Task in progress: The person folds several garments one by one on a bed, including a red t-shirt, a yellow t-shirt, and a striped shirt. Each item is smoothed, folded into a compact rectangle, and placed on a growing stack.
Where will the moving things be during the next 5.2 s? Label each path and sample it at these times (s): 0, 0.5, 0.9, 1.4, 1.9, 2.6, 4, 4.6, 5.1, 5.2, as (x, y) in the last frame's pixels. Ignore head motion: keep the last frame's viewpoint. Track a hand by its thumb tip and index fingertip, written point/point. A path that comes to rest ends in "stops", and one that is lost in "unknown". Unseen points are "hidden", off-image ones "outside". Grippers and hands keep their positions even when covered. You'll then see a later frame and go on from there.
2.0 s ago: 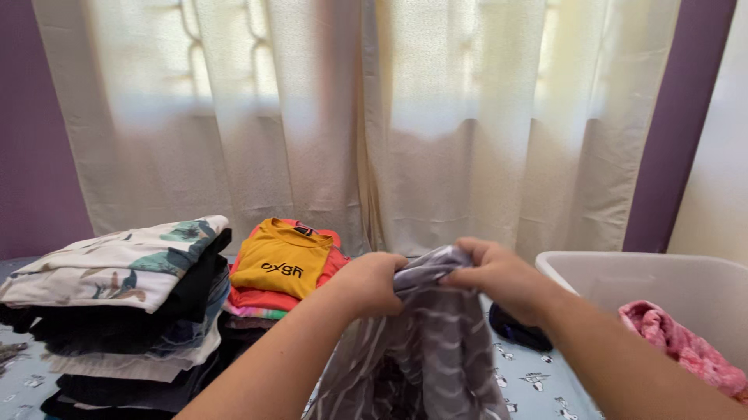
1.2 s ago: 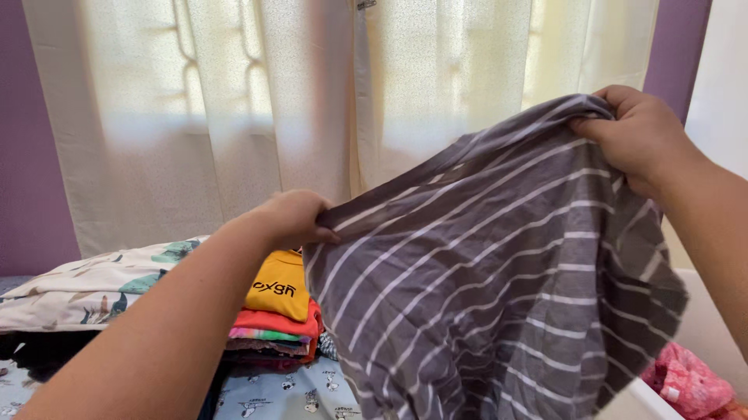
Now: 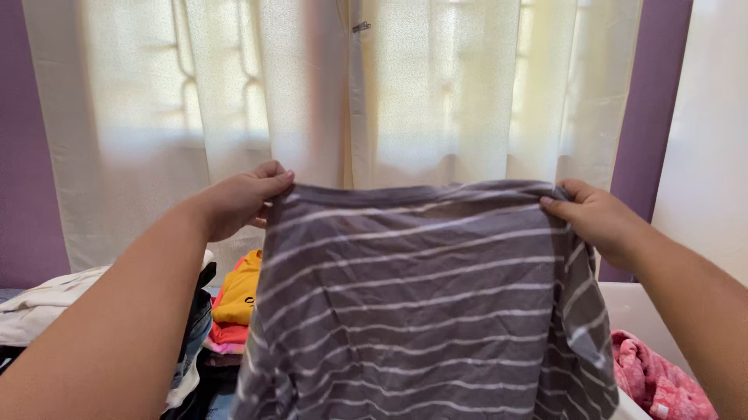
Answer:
gray and white striped shirt: (427, 333) (488, 348) (443, 335) (399, 312) (423, 306) (432, 310) (425, 357) (451, 341) (487, 342) (504, 337)
left hand: (293, 175)/(289, 188) (383, 256)/(374, 225) (441, 222)/(439, 230) (394, 164)/(424, 143) (396, 143)/(405, 112) (320, 119)/(324, 117) (319, 214)/(306, 221) (337, 192)/(339, 197) (379, 199)/(381, 197) (407, 210)/(410, 206)
right hand: (543, 200)/(538, 200) (466, 227)/(460, 230) (450, 219)/(459, 206) (362, 334)/(368, 273) (428, 263)/(449, 254) (540, 175)/(543, 191) (554, 213)/(553, 210) (570, 195)/(561, 203) (588, 229)/(572, 243) (614, 218)/(595, 229)

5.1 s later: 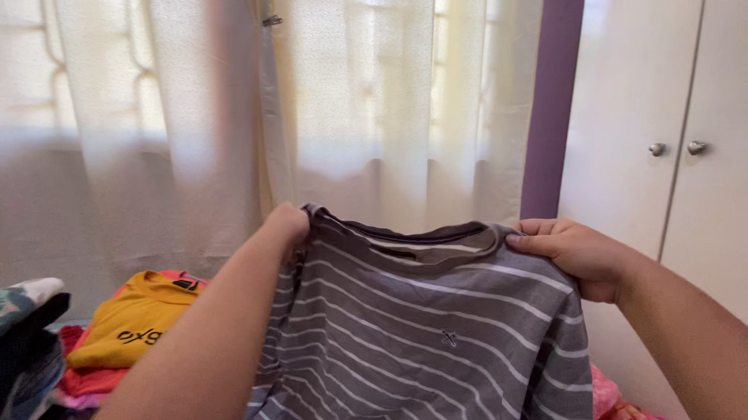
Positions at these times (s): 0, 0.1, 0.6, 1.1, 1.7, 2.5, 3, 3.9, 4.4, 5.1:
gray and white striped shirt: (421, 356) (438, 348) (477, 285) outside outside outside outside outside outside outside
left hand: (305, 208)/(308, 206) (336, 219)/(340, 215) (341, 153)/(350, 164) (238, 321)/(248, 335) (214, 371)/(209, 338) outside outside outside outside outside
right hand: (509, 233)/(496, 247) (532, 221)/(516, 233) (488, 175)/(457, 184) (273, 396)/(253, 390) outside outside outside (452, 344)/(431, 331) (457, 402)/(434, 365) outside

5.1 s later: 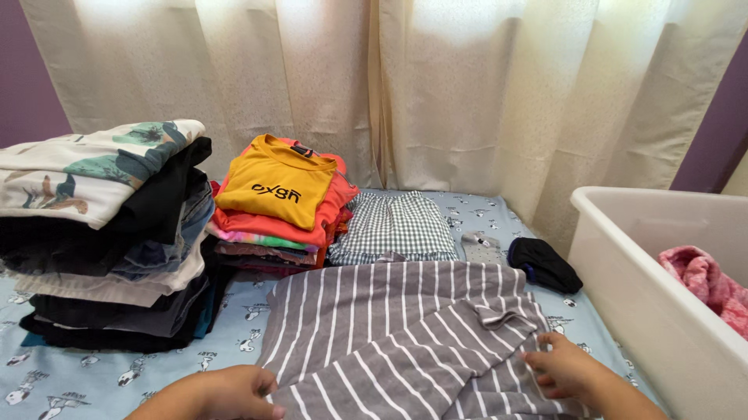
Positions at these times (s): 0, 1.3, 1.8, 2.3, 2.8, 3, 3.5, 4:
left hand: (283, 410)/(272, 405) outside/(350, 327) outside/(309, 397) (280, 351)/(292, 341) (307, 335)/(298, 289) (352, 272)/(322, 230) (349, 227)/(339, 209) (337, 229)/(330, 214)
right hand: (522, 354)/(536, 343) outside/(496, 408) (549, 409)/(528, 394) (567, 324)/(558, 318) (512, 314)/(527, 288) (495, 279)/(507, 262) (514, 251)/(502, 240) (515, 254)/(505, 246)

